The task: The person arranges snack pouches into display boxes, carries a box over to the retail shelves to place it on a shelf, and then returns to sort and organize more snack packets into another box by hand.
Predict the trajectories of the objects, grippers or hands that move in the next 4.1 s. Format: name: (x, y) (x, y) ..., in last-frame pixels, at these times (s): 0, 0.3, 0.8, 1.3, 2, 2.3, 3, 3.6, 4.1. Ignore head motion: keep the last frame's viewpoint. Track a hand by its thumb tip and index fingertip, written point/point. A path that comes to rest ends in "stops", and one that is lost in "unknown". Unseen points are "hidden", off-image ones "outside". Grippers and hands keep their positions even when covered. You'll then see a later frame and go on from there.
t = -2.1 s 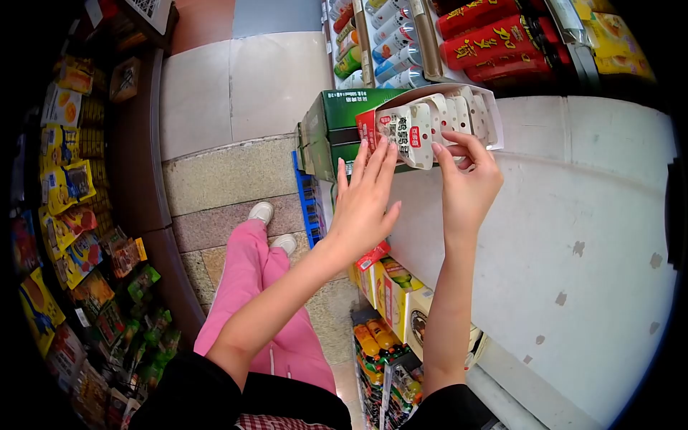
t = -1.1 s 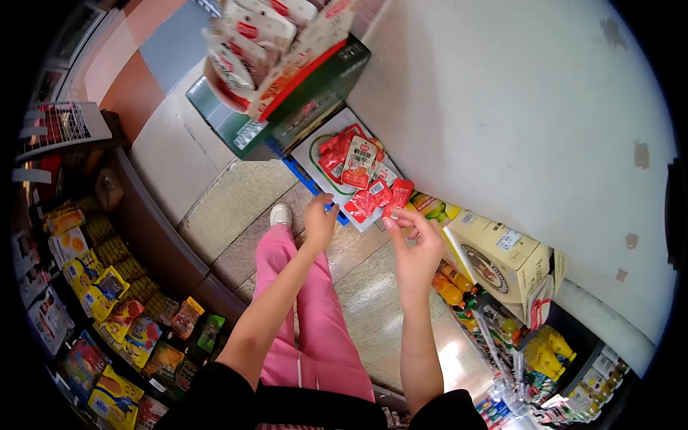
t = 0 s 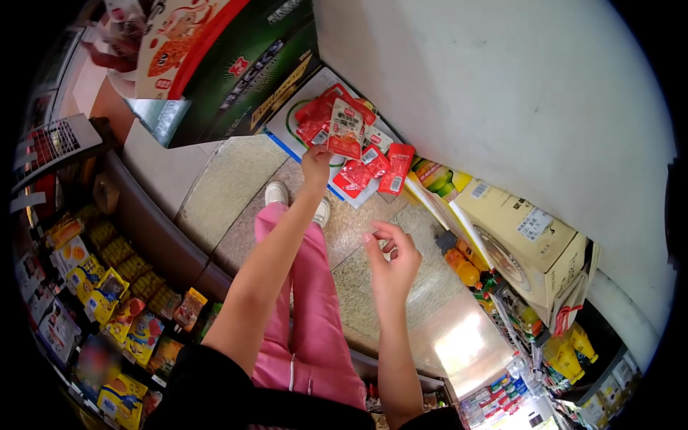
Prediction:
red and white snack pouch: (345, 129) (303, 157) (101, 281) (44, 286) hidden (48, 94) (87, 71) (107, 69) (121, 49)
left hand: (330, 151)/(330, 149) (301, 183)/(298, 187) (173, 245)/(171, 251) (108, 244)/(110, 248) (89, 161)/(83, 130) (108, 146)/(80, 107) (124, 134)/(88, 100) (132, 135)/(88, 100) (107, 180)/(62, 136)
right hand: (365, 237)/(375, 225) (372, 212)/(384, 193) (309, 198)/(312, 176) (136, 236)/(152, 217) unknown

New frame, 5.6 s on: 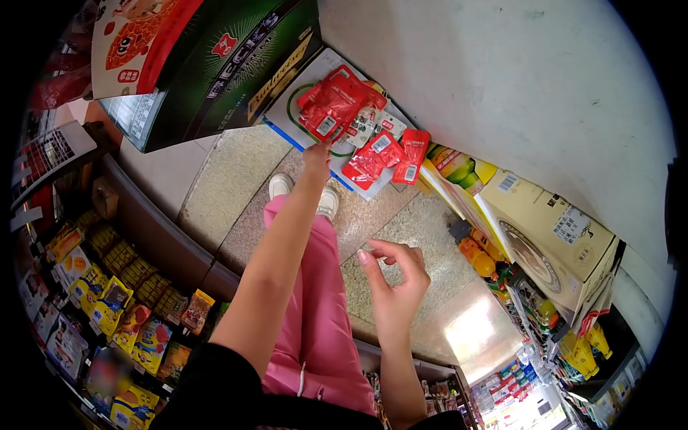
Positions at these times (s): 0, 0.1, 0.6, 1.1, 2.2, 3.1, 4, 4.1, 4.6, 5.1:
red and white snack pouch: (332, 111) (333, 110) (360, 146) outside hidden hidden hidden hidden hidden hidden
left hand: (331, 138)/(328, 139) (332, 139)/(328, 141) (353, 176)/(345, 186) (275, 361)/(269, 363) (114, 307)/(107, 272) unknown
right hand: (364, 255)/(372, 242) (364, 253)/(374, 241) (403, 251)/(413, 231) (444, 235)/(401, 202) (202, 335)/(218, 308) unknown

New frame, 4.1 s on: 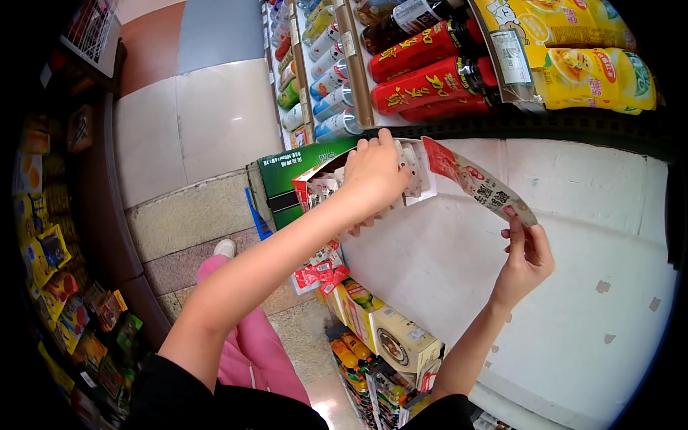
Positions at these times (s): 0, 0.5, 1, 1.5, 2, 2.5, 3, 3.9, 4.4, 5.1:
red and white snack pouch: (476, 183) (442, 163) (410, 163) (394, 160) (425, 164) (379, 256) (371, 232) (340, 213) (343, 218) (344, 212)
left hand: (406, 172)/(383, 145) (402, 188)/(394, 154) (347, 181)/(340, 164) (327, 254)/(296, 149) (323, 237)/(322, 175) (314, 252)/(313, 234) (320, 248)/(312, 224) (323, 246)/(317, 210) (321, 247)/(320, 207) (323, 255)/(299, 220)
right hand: (517, 218)/(516, 212) (489, 192)/(486, 177) (469, 166)/(456, 154) (445, 163)/(429, 152) (485, 187)/(480, 174) (423, 292)/(428, 278) (403, 261)/(409, 245) (358, 228)/(357, 216) (362, 235)/(362, 225) (372, 254)/(383, 235)

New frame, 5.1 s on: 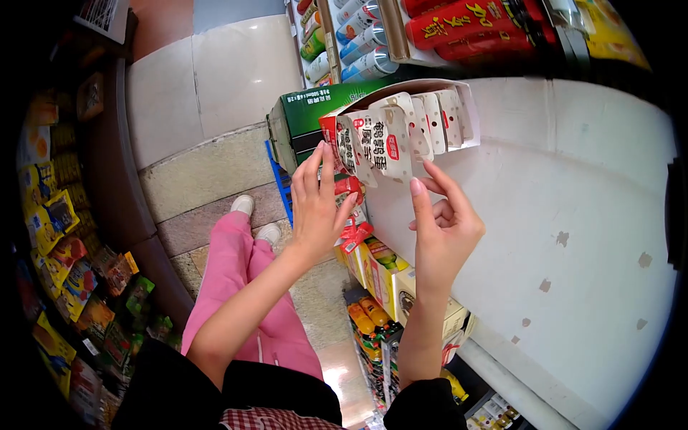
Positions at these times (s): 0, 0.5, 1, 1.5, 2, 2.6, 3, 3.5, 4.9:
red and white snack pouch: hidden (340, 229) (340, 229) (340, 229) (341, 245) (384, 267) (391, 266) (470, 237) (420, 132)
left hand: (351, 194)/(325, 146) (349, 245)/(348, 211) (319, 250)/(322, 234) (319, 232)/(319, 224) (334, 250)/(332, 249) (368, 247)/(365, 248) (365, 251)/(354, 255) (371, 233)/(381, 205) (357, 164)/(410, 141)
right hand: (414, 184)/(427, 162) (424, 265)/(433, 252) (364, 278)/(369, 272) (347, 284)/(351, 281) (348, 281)/(359, 275) (402, 289)/(402, 284) (419, 289)/(418, 284) (502, 282)/(504, 279) (456, 162)/(459, 154)

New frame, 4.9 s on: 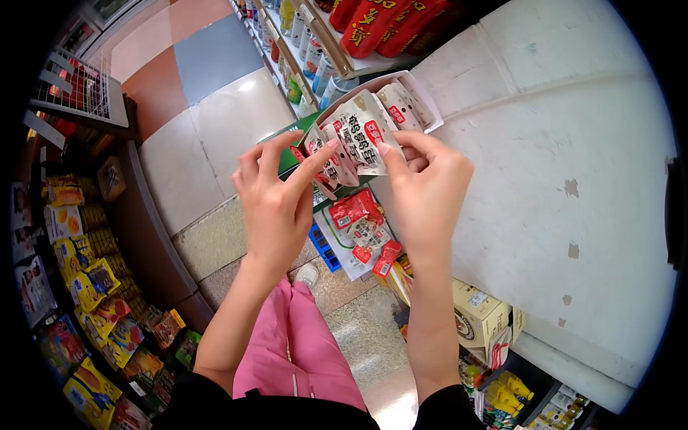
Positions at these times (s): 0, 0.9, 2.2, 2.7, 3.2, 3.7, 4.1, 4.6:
red and white snack pouch: (364, 228) (364, 228) (364, 228) (364, 228) (365, 224) (379, 251) (382, 304) (381, 281)
left hand: (301, 181)/(333, 145) (309, 186)/(338, 145) (357, 269)/(360, 255) (354, 246)/(350, 247) (356, 234)/(353, 234) (367, 256)/(366, 254) (378, 291)/(378, 284) (341, 293)/(343, 272)
right hand: (387, 146)/(392, 137) (373, 148)/(379, 136) (415, 281)/(421, 275) (380, 287)/(384, 281) (380, 294)/(383, 287) (389, 295)/(394, 285) (387, 298)/(395, 287) (425, 274)/(428, 272)

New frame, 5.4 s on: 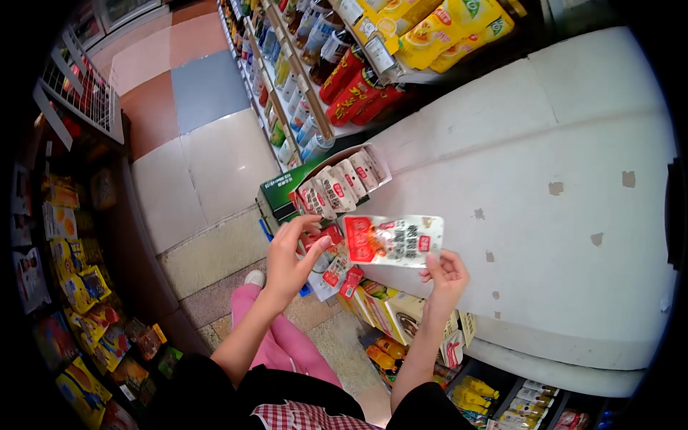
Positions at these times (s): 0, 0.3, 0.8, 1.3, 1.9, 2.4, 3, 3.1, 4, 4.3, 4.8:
red and white snack pouch: (392, 241) (413, 198) (411, 188) (388, 179) (353, 173) (350, 174) hidden hidden hidden hidden hidden
left hand: (326, 240)/(320, 222) (330, 200)/(355, 174) (327, 184)/(341, 181) (323, 181)/(331, 180) (329, 176)/(339, 166) (332, 181)/(345, 162) (358, 246)/(370, 240) (361, 265)/(371, 261) (310, 292)/(312, 286) (304, 297)/(306, 292) (316, 275)/(313, 276)
right hand: (428, 253)/(432, 251) (441, 221)/(443, 219) (415, 216)/(416, 209) (389, 200)/(390, 193) (361, 179)/(361, 176) (365, 184)/(373, 173) (385, 241)/(391, 233) (382, 253)/(388, 245) (331, 287)/(336, 289) (325, 282)/(325, 285) (325, 290)/(325, 291)

